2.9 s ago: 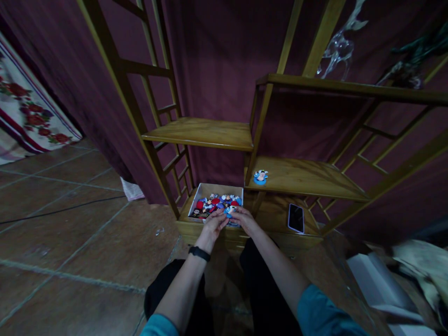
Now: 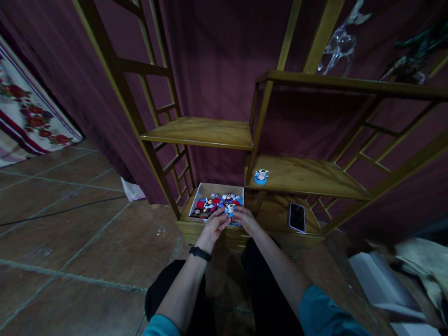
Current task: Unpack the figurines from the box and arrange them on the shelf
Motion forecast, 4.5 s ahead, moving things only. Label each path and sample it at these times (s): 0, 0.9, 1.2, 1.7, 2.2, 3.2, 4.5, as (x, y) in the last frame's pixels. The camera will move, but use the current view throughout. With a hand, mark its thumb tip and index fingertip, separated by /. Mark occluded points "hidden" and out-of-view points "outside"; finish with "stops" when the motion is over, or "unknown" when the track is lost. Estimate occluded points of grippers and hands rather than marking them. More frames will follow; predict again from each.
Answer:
cartoon figurine on blue base: (230, 211) (228, 210) (227, 209) (228, 211) (237, 221) (292, 206) (349, 183)
left hand: (227, 216)/(225, 210) (225, 212)/(223, 209) (225, 212)/(224, 211) (231, 219)/(227, 212) (244, 232)/(239, 223) (313, 218)/(300, 206) (359, 189)/(354, 183)
right hand: (232, 213)/(231, 208) (232, 211)/(232, 208) (233, 211)/(232, 208) (234, 213)/(233, 210) (247, 226)/(243, 221) (314, 214)/(303, 202) (361, 241)/(349, 236)

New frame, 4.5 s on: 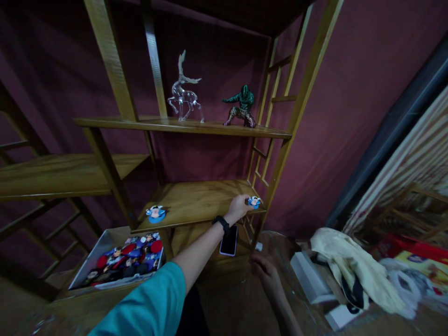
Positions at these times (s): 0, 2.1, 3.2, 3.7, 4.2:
cartoon figurine on blue base: (254, 202) (219, 210) stops
left hand: (254, 208)/(253, 202) (114, 256)/(121, 252) (109, 255)/(112, 251) (108, 257)/(112, 252) (117, 251)/(118, 253)
right hand: (254, 263)/(251, 258) (150, 253)/(149, 248) (152, 240)/(149, 239) (151, 248)/(152, 243) (121, 253)/(124, 247)

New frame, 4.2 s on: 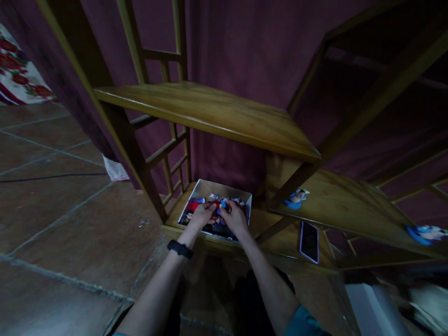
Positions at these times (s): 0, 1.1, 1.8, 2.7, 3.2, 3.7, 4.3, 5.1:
left hand: (218, 205)/(217, 207) (210, 204)/(208, 199) (220, 202)/(218, 197) (220, 203)/(219, 197) (221, 203)/(221, 197) (225, 206)/(229, 200) (223, 205)/(222, 203) (223, 209)/(223, 206)
right hand: (222, 209)/(221, 204) (233, 208)/(231, 211) (223, 204)/(221, 207) (224, 204)/(221, 207) (226, 203)/(223, 206) (228, 207)/(226, 207) (225, 203)/(222, 203) (224, 206)/(223, 201)

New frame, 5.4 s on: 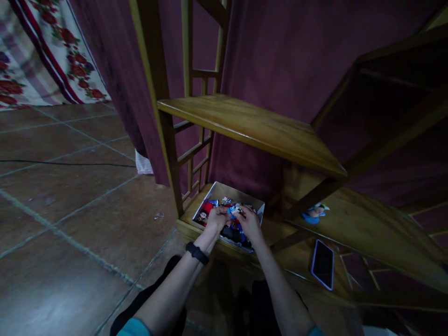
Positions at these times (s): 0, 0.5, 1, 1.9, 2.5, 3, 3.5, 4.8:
cartoon figurine on blue base: (234, 211) (240, 219) (350, 237) (348, 223) (345, 227) stops
left hand: (235, 216)/(235, 213) (234, 217)/(235, 215) (236, 221)/(238, 216) (229, 218)/(231, 213) (218, 208)/(220, 203) (210, 199)/(210, 195) (211, 198)/(212, 194) (231, 210)/(231, 206)
right hand: (236, 213)/(234, 209) (242, 221)/(242, 215) (366, 251)/(356, 235) (356, 228)/(348, 221) (319, 261)/(310, 249) (248, 231)/(246, 233) (248, 231)/(248, 227) (236, 210)/(233, 208)

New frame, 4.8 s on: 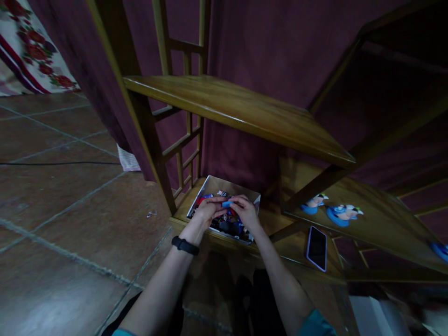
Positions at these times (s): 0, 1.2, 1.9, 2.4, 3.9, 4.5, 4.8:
round blue base: (226, 203) (192, 188) (194, 189) (198, 190) (200, 191) stops
left hand: (226, 204)/(226, 200) (191, 191)/(189, 182) (192, 191)/(191, 183) (196, 190)/(195, 183) (199, 192)/(198, 184) stops
right hand: (231, 204)/(229, 202) (244, 213)/(242, 216) (231, 206)/(228, 200) (228, 221)/(227, 209) (230, 231)/(222, 222) (229, 230)/(228, 226) (234, 228)/(228, 226)

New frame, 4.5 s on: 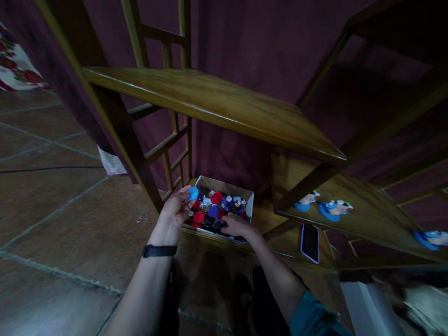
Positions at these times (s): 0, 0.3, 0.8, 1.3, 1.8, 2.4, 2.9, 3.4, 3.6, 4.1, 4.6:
round blue base: (193, 193) (193, 193) (192, 194) (192, 194) (193, 195) (202, 194) (207, 196) (210, 197) (210, 197) (215, 202) (214, 203)
left hand: (191, 195)/(190, 187) (192, 195)/(191, 187) (190, 195)/(189, 188) (190, 196)/(189, 187) (191, 197)/(189, 188) (204, 196)/(200, 189) (211, 197)/(207, 189) unknown
right hand: (223, 232)/(222, 227) (229, 229)/(222, 227) (237, 215)/(232, 216) (222, 203)/(216, 200) (210, 208)/(208, 201) (211, 198)/(210, 193) (212, 197)/(211, 193) (214, 198)/(214, 196) (215, 200)/(215, 193) stops

